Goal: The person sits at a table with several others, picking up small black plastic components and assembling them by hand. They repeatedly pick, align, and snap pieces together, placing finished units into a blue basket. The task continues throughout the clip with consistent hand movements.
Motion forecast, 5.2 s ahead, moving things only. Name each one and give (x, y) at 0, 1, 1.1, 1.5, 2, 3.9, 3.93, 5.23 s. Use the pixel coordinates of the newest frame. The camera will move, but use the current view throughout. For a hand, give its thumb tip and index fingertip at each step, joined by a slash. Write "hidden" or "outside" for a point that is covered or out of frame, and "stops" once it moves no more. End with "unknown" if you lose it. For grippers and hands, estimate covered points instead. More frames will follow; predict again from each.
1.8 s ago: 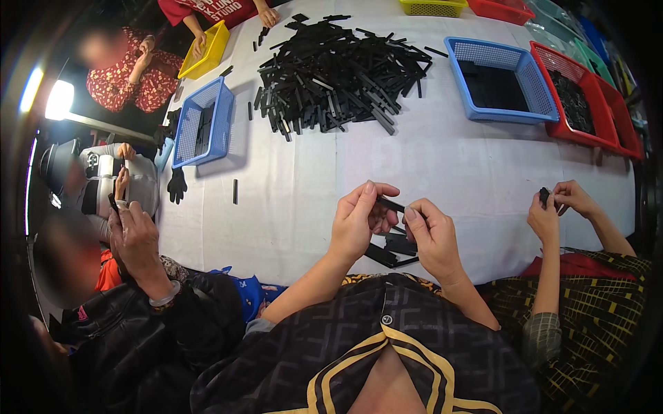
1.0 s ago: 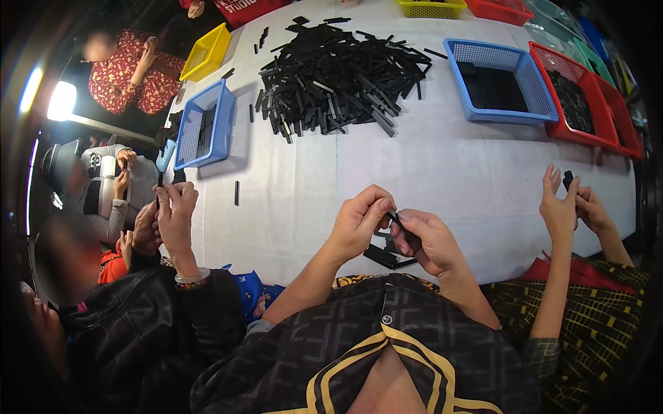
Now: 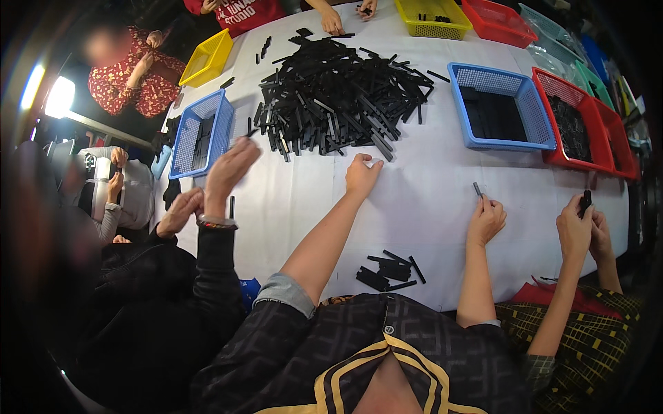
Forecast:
black plastic strip: hidden (365, 227) (369, 228) (380, 242) (382, 247) (386, 249) (389, 254) (379, 250)
left hand: (379, 162)/(368, 162) (371, 221)/(369, 226) (372, 223)/(369, 228) (378, 217)/(380, 231) (389, 236)/(389, 236) (372, 213)/(378, 242) (376, 216)/(379, 243) (366, 212)/(369, 231)
right hand: (481, 201)/(485, 197) (388, 237)/(389, 236) (386, 233)/(382, 235) (385, 250)/(380, 260) (396, 250)/(384, 270) (398, 252)/(392, 273) (398, 253)/(392, 273) (399, 250)/(378, 266)

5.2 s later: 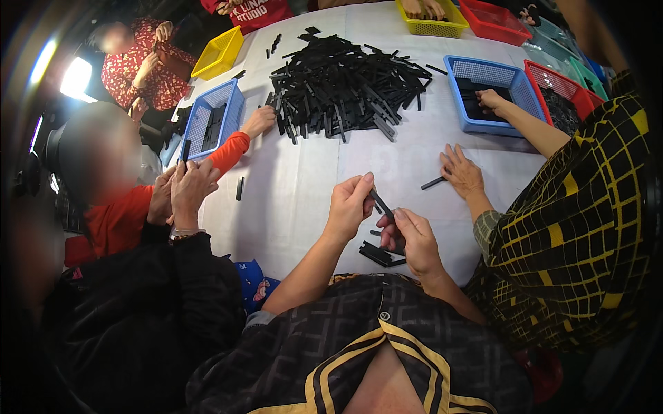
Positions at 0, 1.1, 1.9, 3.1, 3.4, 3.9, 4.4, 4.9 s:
black plastic strip: (381, 204) (381, 206) (449, 197) stops
black plastic strip: hidden hidden (369, 198) (384, 202) stops
left hand: (369, 174)/(373, 193) (379, 190)/(379, 209) (365, 205)/(363, 198) (375, 179)/(370, 190) (351, 165)/(363, 184) (363, 172)/(373, 190) (384, 185)/(383, 198) (379, 182)/(378, 196)
right hand: (400, 208)/(382, 225) (403, 218)/(399, 234) (442, 199)/(451, 197) (394, 198)/(386, 214) (392, 207)/(390, 225) (397, 205)/(395, 223) (387, 199)/(383, 218) (386, 202)/(382, 221)

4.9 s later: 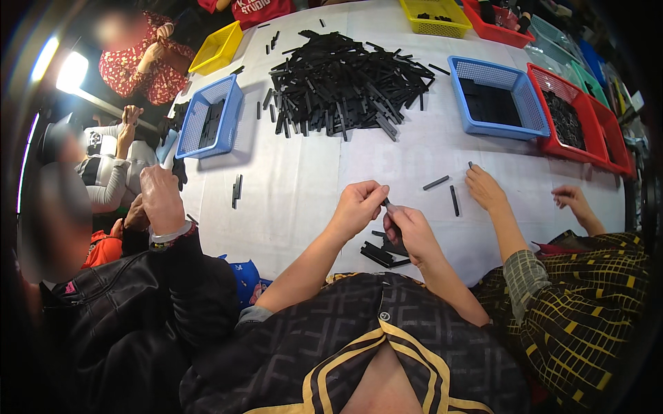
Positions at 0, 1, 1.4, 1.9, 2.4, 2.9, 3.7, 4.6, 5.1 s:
black plastic strip: (388, 206) (362, 191) (385, 207) (392, 215) (381, 203) (389, 213) hidden (473, 173) (473, 173)
black plastic strip: hidden hidden hidden hidden hidden hidden (345, 130) (412, 192) (356, 180)
left hand: (385, 186)/(383, 201) (364, 175)/(361, 181) (379, 182)/(375, 193) (390, 194)/(382, 210) (372, 178)/(368, 191) (383, 187)/(375, 204) (349, 141)/(337, 142) (403, 197)/(393, 198) (352, 156)/(354, 169)
right hand: (391, 207)/(387, 226) (411, 216)/(408, 234) (393, 217)/(390, 232) (398, 219)/(394, 236) (409, 214)/(396, 230) (399, 212)/(387, 232) (464, 181)/(470, 180) (407, 193)/(399, 204) (395, 225)/(390, 242)

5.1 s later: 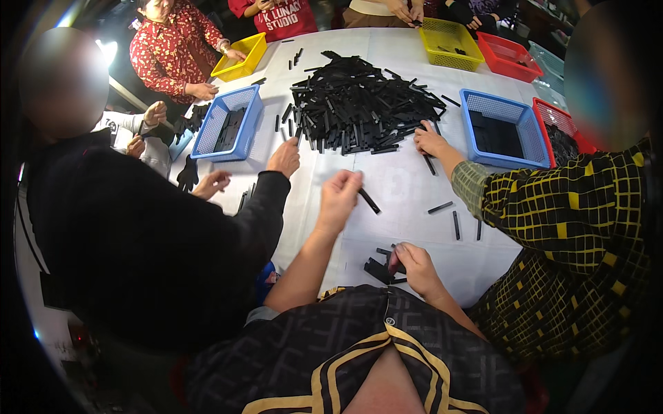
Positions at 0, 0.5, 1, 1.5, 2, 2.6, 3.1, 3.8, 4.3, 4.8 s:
black plastic strip: (368, 200) (395, 232) (374, 219) (393, 224) (402, 227) (406, 221) (403, 219) (393, 210) (462, 205) (475, 215)
left hand: (366, 178)/(366, 189) (398, 205)/(397, 218) (367, 189)/(367, 202) (382, 203)/(392, 214) (384, 196)/(386, 211) (388, 195)/(388, 209) (382, 184)/(390, 205) (379, 179)/(377, 197) (357, 179)/(355, 194) (370, 170)/(366, 164)
right hand: (399, 244)/(393, 259) (399, 219)/(386, 233) (406, 242)/(398, 258) (406, 232)/(399, 254) (412, 231)/(417, 253) (414, 226)/(409, 249) (412, 226)/(410, 251) (422, 220)/(408, 241) (462, 218)/(455, 229) (474, 219)/(478, 216)

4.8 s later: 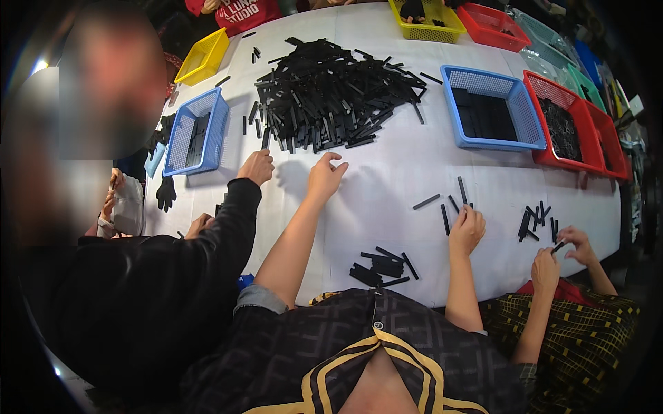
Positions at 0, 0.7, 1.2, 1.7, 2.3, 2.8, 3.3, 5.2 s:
black plastic strip: hidden hidden (394, 224) (394, 235) (390, 238) (375, 245) (383, 246) (389, 251)
black plastic strip: (360, 143) (365, 153) (366, 170) stops
left hand: (344, 166)/(339, 160) (360, 161)/(355, 154) (387, 223)/(389, 216) (394, 220)/(388, 229) (382, 207)/(375, 225) (383, 220)/(373, 236) (353, 198)/(356, 222) (378, 215)/(378, 234)
right hand: (462, 211)/(466, 207) (429, 219)/(436, 209) (402, 231)/(409, 224) (400, 232)/(396, 242) (409, 246)/(406, 262) (394, 248)/(382, 263) (393, 260)/(394, 267) (401, 245)/(407, 270)

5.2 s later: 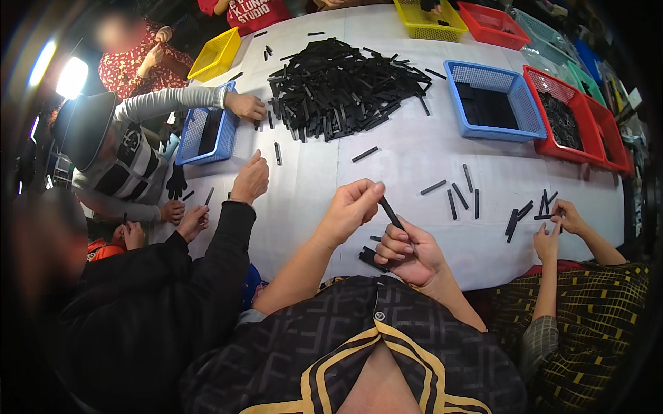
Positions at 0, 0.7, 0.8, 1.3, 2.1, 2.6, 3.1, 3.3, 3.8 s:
black plastic strip: (391, 212) (375, 197) (383, 203) (389, 201) (475, 170) (468, 168) (470, 176) stops
black plastic strip: (365, 154) (365, 154) (365, 154) (365, 154) (365, 154) (374, 155) (403, 195) (401, 199) (385, 207)
left hand: (379, 184)/(378, 203) (364, 169)/(357, 185) (375, 176)/(368, 191) (381, 182)/(375, 204) (358, 168)/(348, 159) (366, 166)/(362, 164) (406, 195)/(399, 199) (405, 193)/(399, 206) (375, 183)/(370, 197)
right hand: (401, 215)/(407, 239) (416, 209)/(406, 226) (400, 211)/(393, 226) (401, 214)/(396, 232) (477, 183)/(478, 190) (458, 178)/(463, 174) (411, 202)/(408, 211) (409, 203)/(408, 215) (421, 210)/(414, 228)

